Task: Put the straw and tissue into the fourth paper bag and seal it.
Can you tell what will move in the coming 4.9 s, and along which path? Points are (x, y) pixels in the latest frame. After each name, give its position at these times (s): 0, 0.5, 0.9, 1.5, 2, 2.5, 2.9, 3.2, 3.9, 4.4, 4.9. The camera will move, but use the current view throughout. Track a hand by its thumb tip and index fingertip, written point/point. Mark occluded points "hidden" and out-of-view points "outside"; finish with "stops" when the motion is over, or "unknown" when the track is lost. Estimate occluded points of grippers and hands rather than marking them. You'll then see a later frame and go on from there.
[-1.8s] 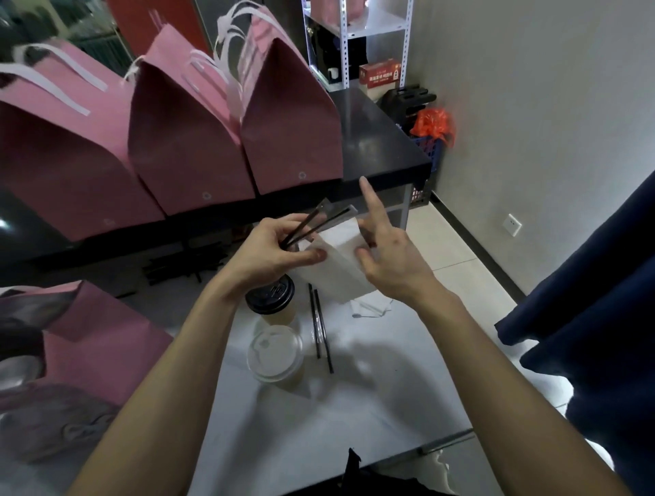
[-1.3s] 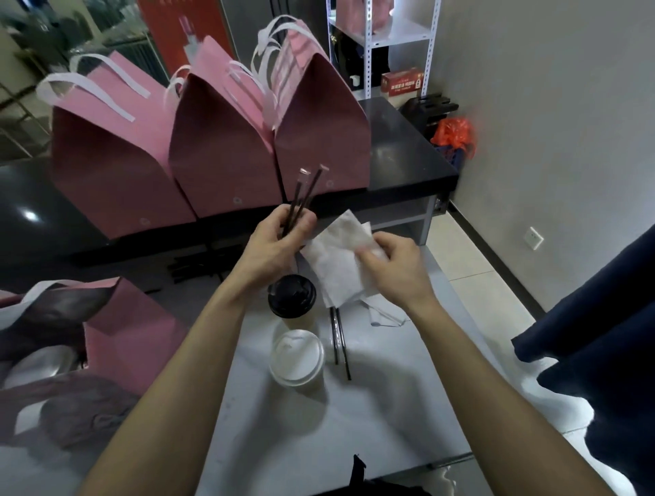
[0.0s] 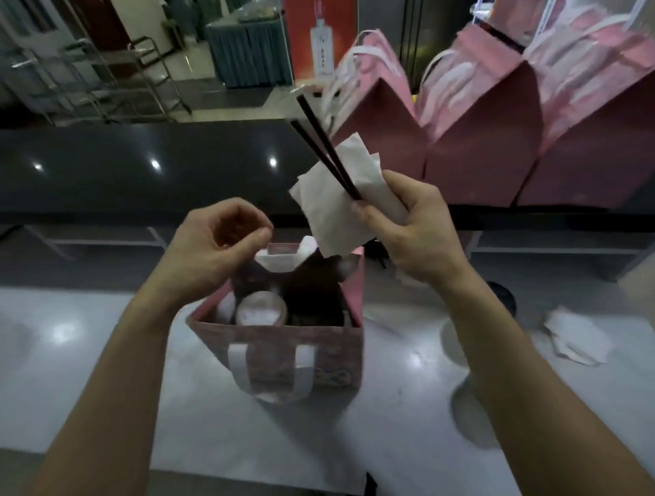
pair of black wrapped straws: (334, 164) (263, 323) hidden hidden hidden hidden hidden hidden hidden hidden hidden
white tissues: (336, 205) (284, 327) hidden hidden hidden hidden hidden hidden hidden hidden hidden
pink bag with white handles: (287, 332) (287, 332) (287, 332) (284, 332) (287, 318) (289, 320) (286, 322) (290, 325) (287, 333) (283, 334) (286, 338)
left hand: (271, 235)/(272, 228) (220, 350)/(240, 254) (222, 340)/(245, 264) (223, 334)/(236, 280) (228, 289)/(224, 254) (241, 275)/(230, 256) (241, 288)/(230, 271) (247, 284)/(246, 269) (233, 292)/(235, 283) (284, 308)/(277, 285) (276, 291)/(271, 289)
right hand: (358, 204)/(353, 202) (309, 316)/(287, 314) (284, 308)/(281, 301) (340, 338)/(351, 303) (336, 304)/(360, 277) (338, 295)/(355, 268) (332, 302)/(353, 286) (343, 296)/(345, 279) (341, 307)/(361, 303) (293, 298)/(299, 289) (299, 293)/(305, 300)

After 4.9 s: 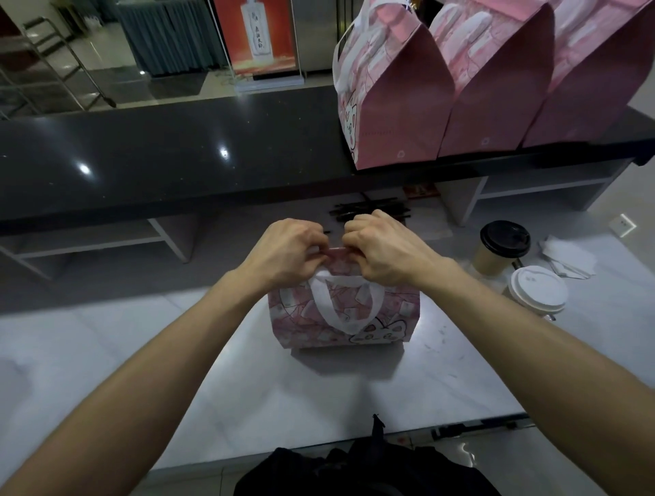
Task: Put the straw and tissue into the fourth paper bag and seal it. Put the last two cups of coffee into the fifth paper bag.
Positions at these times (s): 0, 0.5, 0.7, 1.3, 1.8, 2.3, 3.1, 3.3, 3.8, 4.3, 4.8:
pink bag with white handles: (345, 299) (351, 296) (350, 293) (342, 289) (376, 302) (374, 291) (297, 188) (292, 133) (297, 117) (306, 104) (305, 101)
left hand: (328, 255)/(322, 255) (295, 272)/(293, 259) (295, 265)/(293, 253) (288, 236)/(289, 229) (295, 279)/(306, 250) (383, 383)/(336, 295) (290, 281)/(247, 198) (283, 212)/(244, 141) (300, 176)/(268, 112) (315, 159)/(272, 101) (228, 253)/(221, 224)
right hand: (352, 253)/(359, 258) (397, 261)/(389, 239) (396, 257)/(397, 249) (402, 260)/(416, 260) (388, 332)/(408, 300) (401, 369)/(422, 282) (309, 280)/(344, 184) (302, 212)/(337, 132) (336, 206)/(358, 171) (353, 263)/(363, 240) (306, 282)/(313, 251)

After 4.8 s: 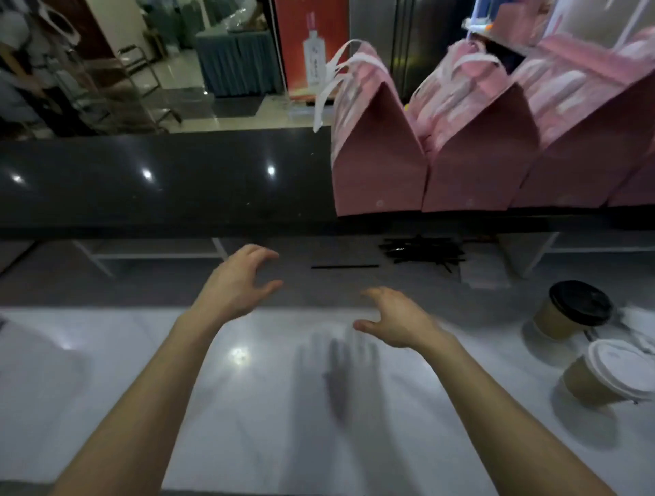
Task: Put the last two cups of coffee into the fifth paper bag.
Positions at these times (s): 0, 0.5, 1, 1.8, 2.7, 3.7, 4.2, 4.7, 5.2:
pink bag with white handles: hidden outside outside outside (166, 474) (409, 344) (442, 336) (440, 321) (451, 328)
coffee cup with black lid: (571, 310) (571, 310) (571, 310) (571, 310) (571, 310) (571, 310) (571, 310) (564, 290) (596, 188)
left hand: (283, 284)/(279, 254) (75, 402)/(74, 373) outside outside (93, 389)/(119, 384) (383, 265)/(402, 241) (441, 245)/(455, 244) (450, 250)/(461, 241) (437, 254)/(440, 235)
right hand: (355, 322)/(363, 289) (183, 375)/(199, 334) outside outside (112, 426)/(131, 420) (495, 315)/(502, 348) (587, 313)/(615, 301) (547, 288)/(572, 267) (590, 163)/(609, 144)

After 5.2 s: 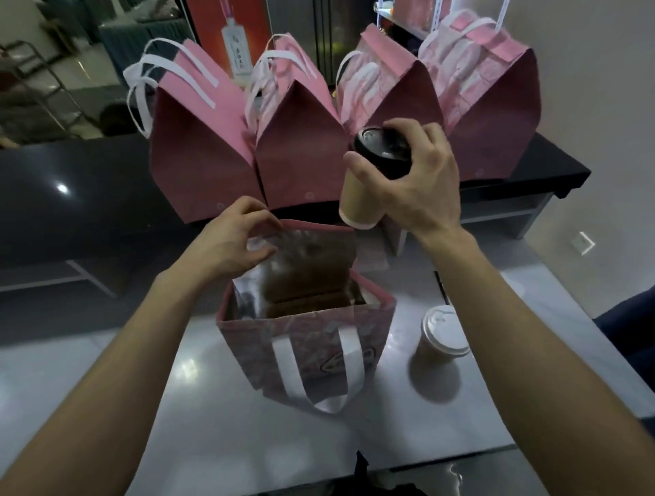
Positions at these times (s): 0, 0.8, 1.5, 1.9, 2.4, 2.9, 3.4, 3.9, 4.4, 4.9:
coffee cup with black lid: (374, 176) (274, 300) (268, 317) (277, 315) stops
coffee cup with white lid: (442, 335) (442, 335) (442, 335) (442, 335) (437, 334) (349, 219) (314, 284) (321, 309) (322, 318) (339, 309)
left hand: (277, 249)/(280, 230) (247, 354)/(242, 254) (247, 355)/(242, 255) (284, 280)/(286, 246) (366, 290)/(368, 256) (292, 300)/(290, 243) (286, 335)/(265, 238) (295, 361)/(276, 248) (295, 363)/(274, 253) (363, 281)/(355, 258)
right hand: (352, 154)/(385, 133) (274, 326)/(262, 275) (272, 340)/(259, 291) (339, 232)/(326, 239) (423, 346)/(429, 299) (325, 211)/(341, 170) (316, 306)/(307, 259) (329, 314)/(300, 269) (325, 335)/(314, 286) (447, 287)/(452, 292)

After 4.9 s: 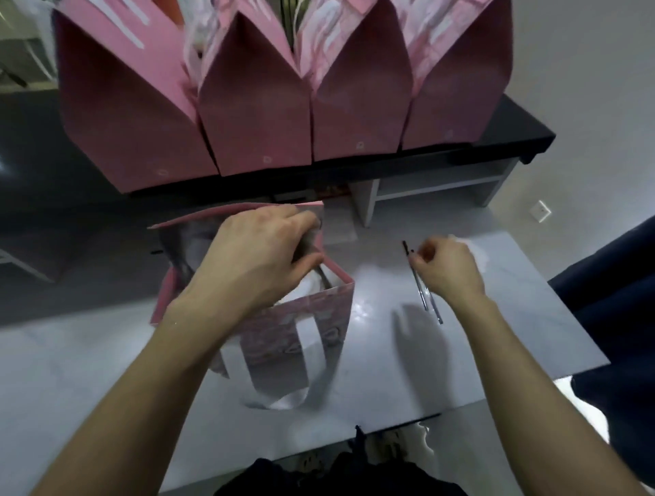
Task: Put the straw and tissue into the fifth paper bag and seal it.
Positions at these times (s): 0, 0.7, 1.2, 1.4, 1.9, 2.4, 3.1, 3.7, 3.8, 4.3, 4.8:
pair of black wrapped straws: (422, 284) (444, 265) (460, 265) (440, 258) (476, 220) (447, 201) (458, 209) (455, 208) (454, 208) (449, 208) (479, 217)
white tissues: (475, 256) (475, 256) (475, 256) (475, 256) (461, 255) (422, 224) (434, 233) (432, 233) (431, 232) (428, 231) (450, 245)
left hand: (327, 252)/(318, 227) (406, 278)/(410, 285) (418, 257)/(416, 264) (403, 250)/(404, 254) (448, 248)/(444, 225) (413, 219)/(408, 219) (423, 228)/(418, 230) (421, 227)/(416, 229) (421, 227)/(415, 228) (418, 226)/(412, 229) (444, 237)/(438, 232)
right hand: (416, 256)/(421, 261) (432, 289)/(434, 296) (432, 275)/(433, 281) (464, 265)/(460, 261) (479, 247)/(475, 250) (462, 258)/(465, 252) (470, 257)/(469, 255) (468, 234)/(462, 236) (466, 231)/(462, 230) (436, 261)/(444, 262) (473, 225)/(471, 227)

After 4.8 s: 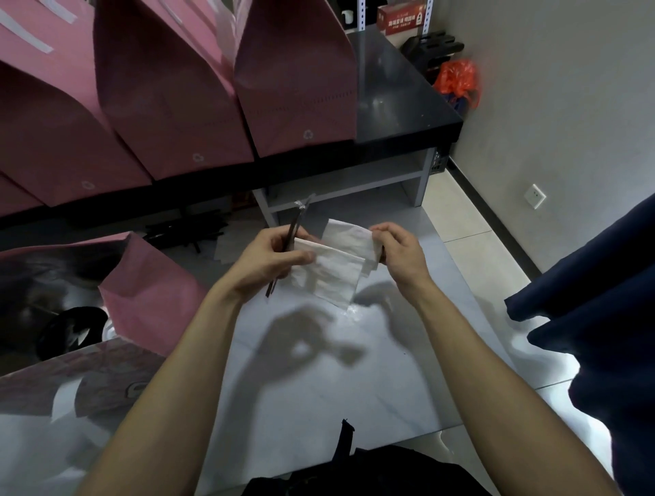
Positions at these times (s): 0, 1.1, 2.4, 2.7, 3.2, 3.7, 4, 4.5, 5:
pink bag with white handles: (97, 322) (97, 322) (97, 322) (97, 322) (104, 330) (118, 335) (129, 337) (128, 334) (134, 335)
pair of black wrapped straws: (288, 246) (267, 219) (41, 333) hidden hidden hidden hidden hidden hidden
white tissues: (336, 264) (278, 220) hidden hidden hidden hidden hidden hidden hidden
left hand: (313, 257)/(313, 250) (257, 199)/(268, 201) outside outside outside outside outside/(17, 307) (17, 323)/outside (32, 318)/(41, 296)
right hand: (375, 235)/(368, 238) (277, 229)/(272, 217) (90, 348)/(94, 340) outside/(21, 274) (111, 333)/(137, 283) (126, 308)/(140, 250) (153, 298)/(146, 275) (148, 304)/(147, 278) (146, 298)/(137, 286)

